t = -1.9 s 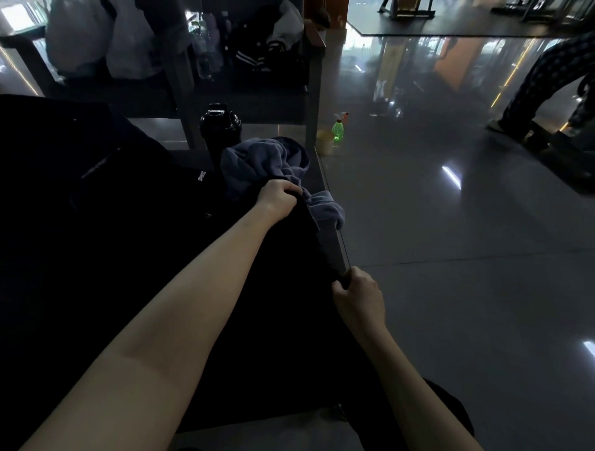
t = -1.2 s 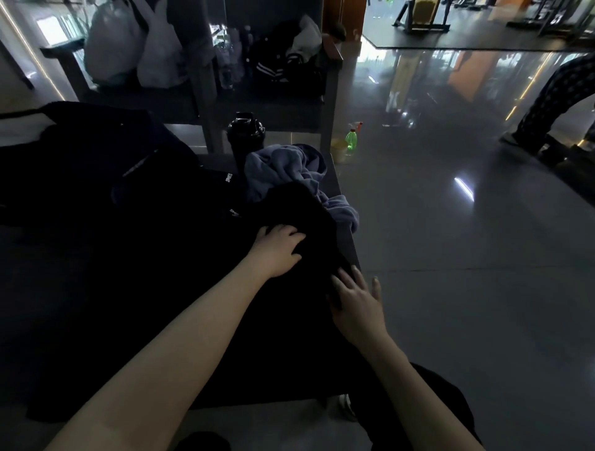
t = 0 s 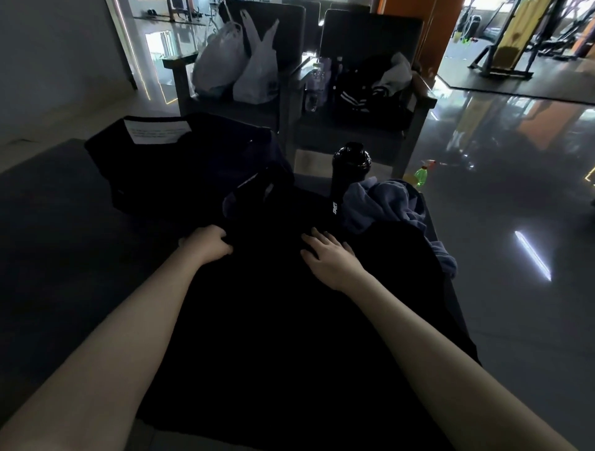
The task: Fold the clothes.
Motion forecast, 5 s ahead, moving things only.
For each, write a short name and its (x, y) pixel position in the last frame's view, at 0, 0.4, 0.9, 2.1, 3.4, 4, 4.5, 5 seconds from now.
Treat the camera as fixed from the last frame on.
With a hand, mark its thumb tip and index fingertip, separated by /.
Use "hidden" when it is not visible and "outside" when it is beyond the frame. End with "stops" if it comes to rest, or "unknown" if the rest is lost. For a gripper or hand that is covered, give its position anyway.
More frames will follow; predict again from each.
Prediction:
black garment with reflective stripe: (293, 330) (299, 341) (306, 335) (346, 347) (341, 364) (341, 437) (322, 404) (316, 342)
left hand: (231, 248)/(228, 250) (216, 245)/(211, 246) (232, 246)/(222, 245) (249, 347)/(252, 312) (167, 402)/(187, 384) outside (163, 334)/(174, 313) (184, 280)/(190, 260)
right hand: (303, 249)/(302, 232) (299, 247)/(299, 232) (235, 210)/(244, 241) (305, 312)/(300, 293) outside outside (499, 377)/(476, 364) (451, 293)/(449, 290)

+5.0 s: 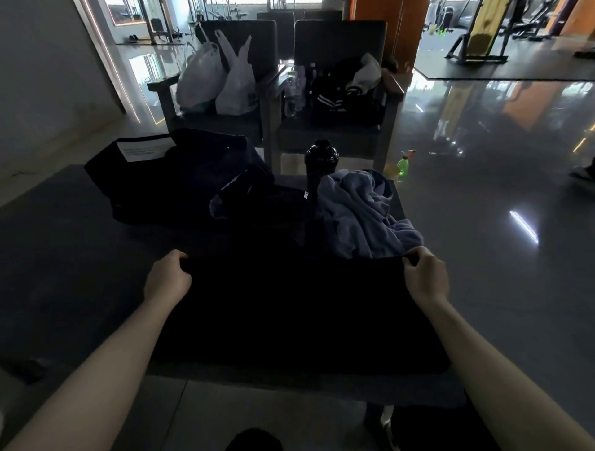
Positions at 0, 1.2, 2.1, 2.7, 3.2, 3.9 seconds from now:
black garment with reflective stripe: (297, 312) (296, 329) (323, 337) (319, 331) (326, 332) (310, 343)
left hand: (180, 271)/(184, 255) (160, 345)/(141, 343) (244, 368)/(249, 370) (282, 358)/(275, 325) (292, 358)/(281, 325) (288, 377)/(284, 334)
right hand: (409, 258)/(408, 257) (321, 343)/(334, 310) (309, 355)/(321, 317) (364, 342)/(380, 318) (400, 342)/(412, 351) (331, 344)/(326, 310)

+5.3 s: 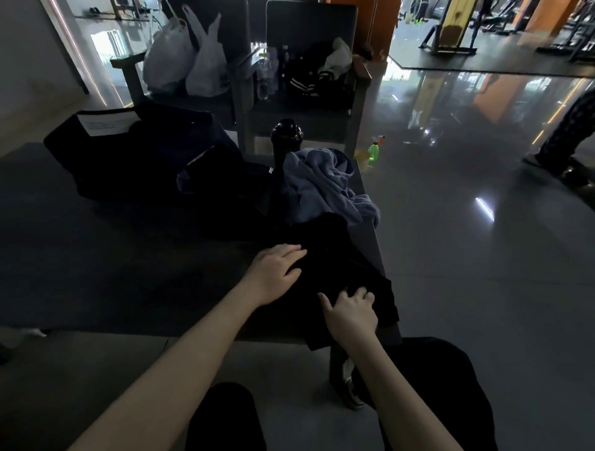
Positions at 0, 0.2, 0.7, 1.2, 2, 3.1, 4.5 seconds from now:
black garment with reflective stripe: (330, 274) (323, 273) (320, 280) (313, 286) (317, 266) (313, 273) (298, 286)
left hand: (300, 266)/(305, 245) (316, 345)/(322, 303) (301, 346)/(312, 320) (275, 311)/(283, 303) (283, 241)/(279, 240) (308, 255)/(303, 235) (289, 273)/(277, 258)
right hand: (322, 291)/(346, 290) (335, 295)/(339, 303) (343, 332)/(354, 302) (357, 327)/(357, 325) (355, 248)/(354, 262) (317, 265)/(324, 246) (320, 275)/(332, 285)

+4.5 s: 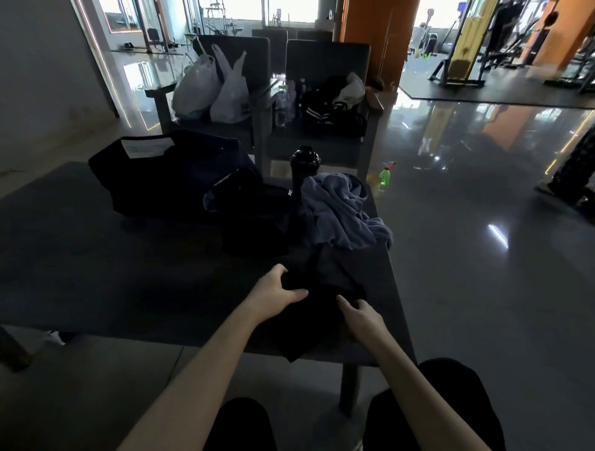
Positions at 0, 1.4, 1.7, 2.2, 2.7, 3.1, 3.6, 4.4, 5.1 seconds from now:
black garment with reflective stripe: (316, 302) (261, 216) (260, 221) (263, 214) (259, 211) (256, 204) (245, 165) (181, 110) (185, 103)
navy LVQUE duffel bag: (174, 175) (174, 175) (174, 175) (174, 175) (174, 175) (174, 175) (174, 175) (161, 167) (156, 161)
left hand: (308, 289)/(297, 275) (253, 207)/(242, 204) (251, 212)/(242, 209) (252, 217)/(244, 217) (250, 225)/(247, 194) (249, 211)/(250, 190) (236, 171)/(240, 152) (143, 139)/(147, 146) (145, 123)/(140, 132)
right hand: (337, 293)/(348, 304) (269, 203)/(291, 205) (267, 197)/(281, 211) (266, 202)/(279, 211) (259, 195)/(276, 211) (252, 190)/(265, 197) (246, 153)/(252, 151) (181, 116)/(188, 108) (187, 100)/(201, 102)

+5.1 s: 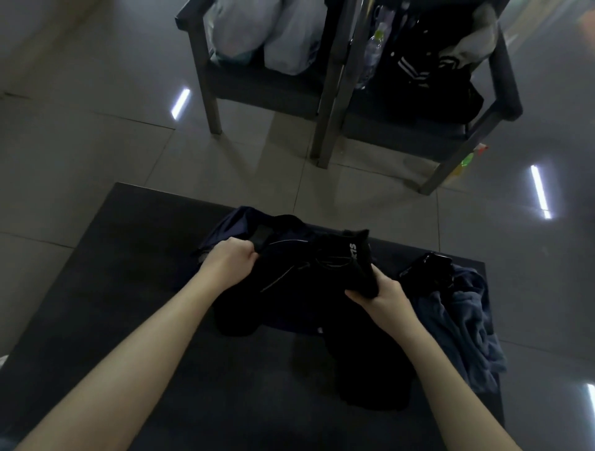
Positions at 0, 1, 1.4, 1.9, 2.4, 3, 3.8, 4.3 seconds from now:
black garment with reflective stripe: (330, 274) (267, 306) (246, 277) (230, 272) (232, 317) (251, 339) (232, 337) (226, 334)
navy LVQUE duffel bag: (260, 279) (262, 303) (264, 306) (266, 306) (262, 319) (272, 322) (266, 322) (263, 325)
left hand: (254, 248)/(245, 256) (229, 250)/(225, 255) (235, 343)/(226, 323) (223, 346)/(242, 332) (207, 348)/(223, 344) (221, 336)/(213, 337) (205, 291)/(202, 298) (198, 286)/(194, 295)
right hand: (342, 291)/(348, 264) (280, 308)/(259, 279) (267, 272)/(253, 245) (249, 255)/(236, 233) (265, 320)/(237, 303) (271, 327)/(249, 306) (263, 347)/(246, 330) (246, 344)/(241, 318)

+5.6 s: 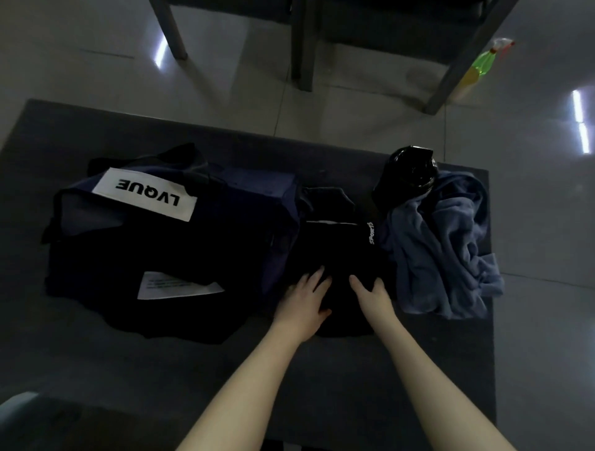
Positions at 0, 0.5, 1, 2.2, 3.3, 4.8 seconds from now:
folded black SPORTS garment: (337, 274) (332, 280) (138, 311) outside outside hidden
navy LVQUE duffel bag: (177, 246) (177, 246) (173, 247) (181, 248) (142, 251) (150, 274)
left hand: (330, 306)/(330, 271) (317, 308)/(322, 279) (180, 285)/(191, 263) (91, 246)/(109, 229) (56, 309)/(52, 293) (297, 310)/(304, 294)
right hand: (351, 274)/(376, 275) (338, 277)/(350, 264) (310, 273)/(321, 230) (147, 204)/(153, 173) (127, 229)/(121, 207) (380, 311)/(383, 283)

